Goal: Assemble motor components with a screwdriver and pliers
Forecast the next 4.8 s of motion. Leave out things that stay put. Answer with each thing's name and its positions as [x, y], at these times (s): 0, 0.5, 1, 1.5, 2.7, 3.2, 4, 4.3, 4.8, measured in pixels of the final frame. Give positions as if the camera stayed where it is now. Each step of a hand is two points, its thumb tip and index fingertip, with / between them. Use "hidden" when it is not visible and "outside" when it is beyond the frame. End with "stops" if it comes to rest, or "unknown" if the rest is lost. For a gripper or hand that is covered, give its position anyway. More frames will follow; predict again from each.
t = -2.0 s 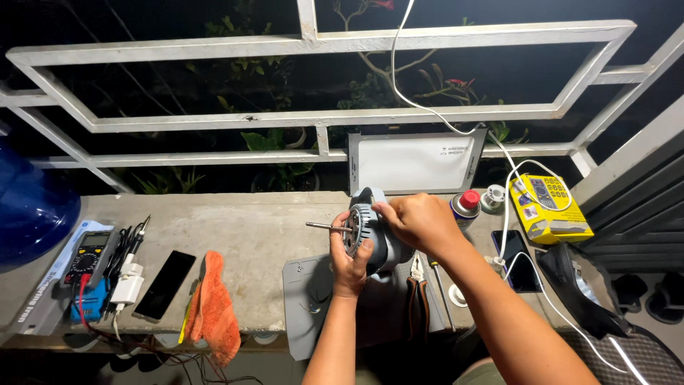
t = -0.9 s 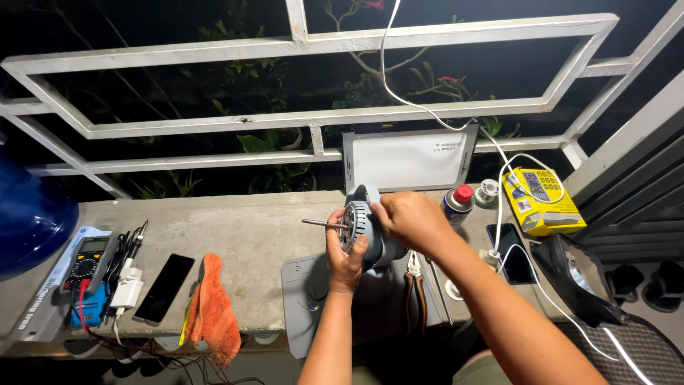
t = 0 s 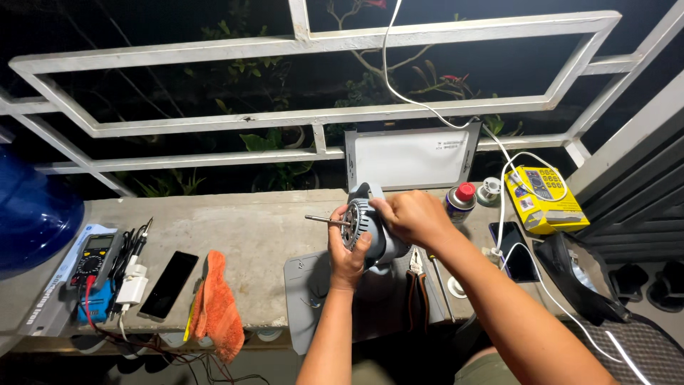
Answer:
left hand: [369, 233]/[345, 207] [370, 234]/[346, 208] [371, 233]/[345, 207] [382, 239]/[347, 206] [382, 246]/[339, 201] [386, 249]/[344, 196] [323, 222]/[331, 241] stops
right hand: [377, 202]/[397, 220] [380, 201]/[398, 219] [380, 204]/[397, 218] [385, 200]/[398, 220] [396, 209]/[402, 216] [402, 209]/[404, 218] [402, 209]/[403, 225] [403, 208]/[405, 223] [397, 210]/[396, 225]

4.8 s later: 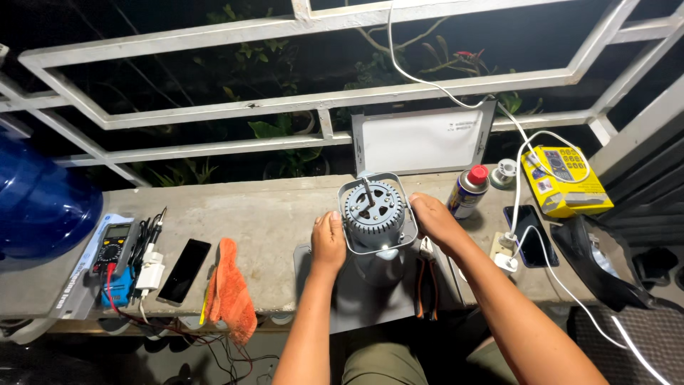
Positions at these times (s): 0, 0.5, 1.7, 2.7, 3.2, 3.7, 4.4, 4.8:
grey fan motor assembly: [376, 217] [386, 225] [388, 225] [389, 223] [387, 222] [388, 223] [386, 220] [384, 219]
orange and black pliers: [426, 272] [435, 261] [432, 233] [423, 212] [425, 214] stops
left hand: [333, 214]/[340, 227] [360, 223]/[348, 212] [389, 201]/[364, 186] [386, 212]/[363, 187] [387, 211]/[362, 187] [391, 213]/[357, 186] [408, 233]/[350, 211] [404, 233]/[349, 212]
right hand: [409, 198]/[408, 214] [424, 285]/[428, 262] [427, 251]/[425, 234] [434, 233]/[432, 197] [447, 243]/[428, 196] [443, 247]/[427, 199] [444, 250]/[428, 201] [440, 255]/[430, 207]

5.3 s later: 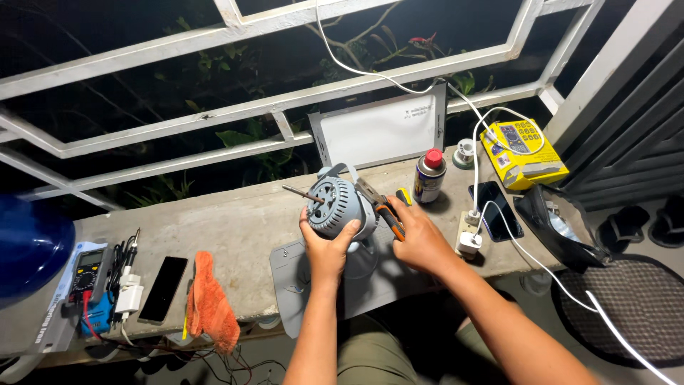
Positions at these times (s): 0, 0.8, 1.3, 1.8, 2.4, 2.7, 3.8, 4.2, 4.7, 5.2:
grey fan motor assembly: [342, 211] [333, 217] [332, 215] [314, 209] [326, 232] [322, 232] [346, 230] [349, 232] stops
orange and black pliers: [383, 206] [373, 250] [365, 241] [363, 179] [376, 198] [387, 211] [356, 174] [387, 178] [402, 241] [407, 236]
left hand: [361, 222]/[309, 207] [287, 168]/[308, 168] [315, 169]/[321, 173] [255, 198]/[269, 195] [278, 231]/[280, 229] [281, 220]/[292, 226] [342, 258]/[347, 263] [301, 261]/[309, 266] [348, 218]/[325, 202] [325, 229]/[327, 213]
right hand: [397, 242]/[388, 197] [345, 267]/[366, 251] [336, 260]/[364, 237] [347, 209]/[351, 178] [357, 229]/[356, 201] [369, 229]/[375, 212] [345, 194]/[344, 184] [374, 196]/[378, 183] [390, 257]/[394, 260] [409, 245]/[411, 216]

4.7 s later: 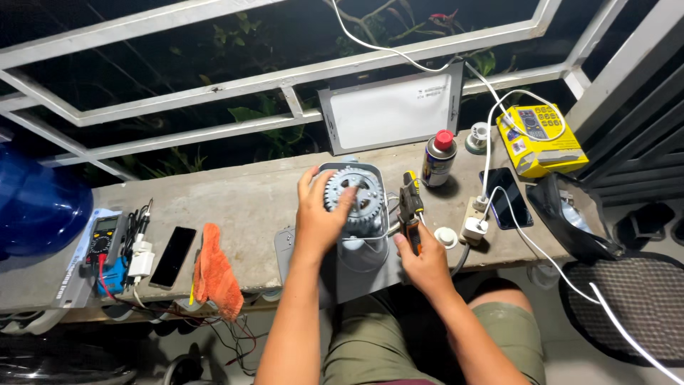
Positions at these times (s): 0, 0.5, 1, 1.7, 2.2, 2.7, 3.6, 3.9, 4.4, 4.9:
orange and black pliers: [410, 219] [415, 214] [409, 183] [420, 201] [397, 249] [398, 247] [425, 190] [411, 182] [404, 183] [400, 185]
left hand: [356, 192]/[334, 175] [332, 204]/[336, 188] [331, 202]/[345, 199] [320, 238]/[308, 230] [412, 246]/[398, 226] [418, 251]/[403, 223] [366, 201]/[318, 188] [359, 199]/[325, 190] [355, 199]/[327, 191] [352, 197]/[330, 190]
right hand: [397, 235]/[401, 238] [417, 223]/[420, 193] [428, 186]/[406, 161] [447, 222]/[421, 193] [404, 276]/[397, 263] [391, 280]/[399, 234] [429, 205]/[430, 163] [433, 188]/[416, 159] [420, 188]/[405, 162] [426, 203]/[410, 163]

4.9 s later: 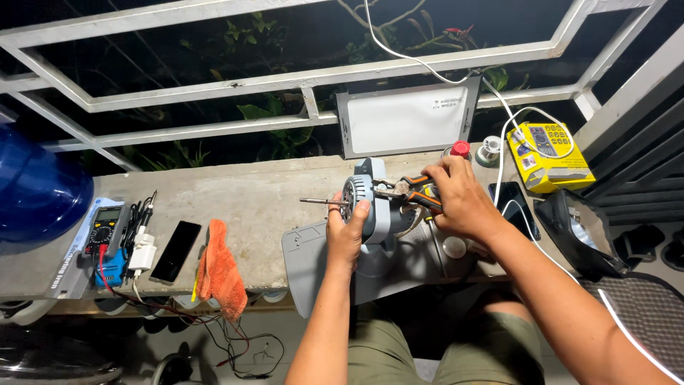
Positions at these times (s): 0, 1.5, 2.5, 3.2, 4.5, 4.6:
orange and black pliers: [415, 191] [406, 204] [436, 197] [358, 284] [260, 240] [260, 238]
left hand: [369, 200]/[344, 192] [370, 199]/[344, 193] [378, 205]/[339, 194] [374, 302]/[369, 275] [272, 248]/[252, 237] [274, 247]/[256, 235]
right hand: [439, 211]/[426, 171] [424, 242]/[426, 199] [441, 227]/[446, 181] [367, 323]/[367, 280] [354, 305]/[348, 296] [365, 303]/[358, 297]

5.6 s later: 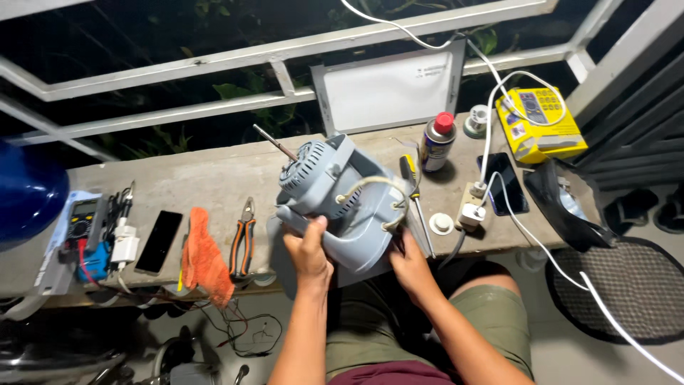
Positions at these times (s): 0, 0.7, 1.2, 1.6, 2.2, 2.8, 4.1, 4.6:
grey fan motor assembly: [342, 203] [385, 217] [391, 221] [394, 227] [378, 225] [371, 210] [330, 167] [347, 175]
left hand: [325, 214]/[311, 216] [344, 243]/[341, 235] [356, 247]/[359, 236] [367, 250]/[361, 236] [346, 249]/[337, 266] [358, 241]/[334, 214] [280, 162]/[296, 165] [308, 175]/[319, 167]
right hand: [388, 248]/[394, 219] [444, 200]/[405, 199] [437, 198]/[409, 197] [435, 201]/[414, 200] [432, 207]/[419, 205] [427, 195]/[409, 197] [388, 204]/[386, 193] [356, 202]/[370, 174]

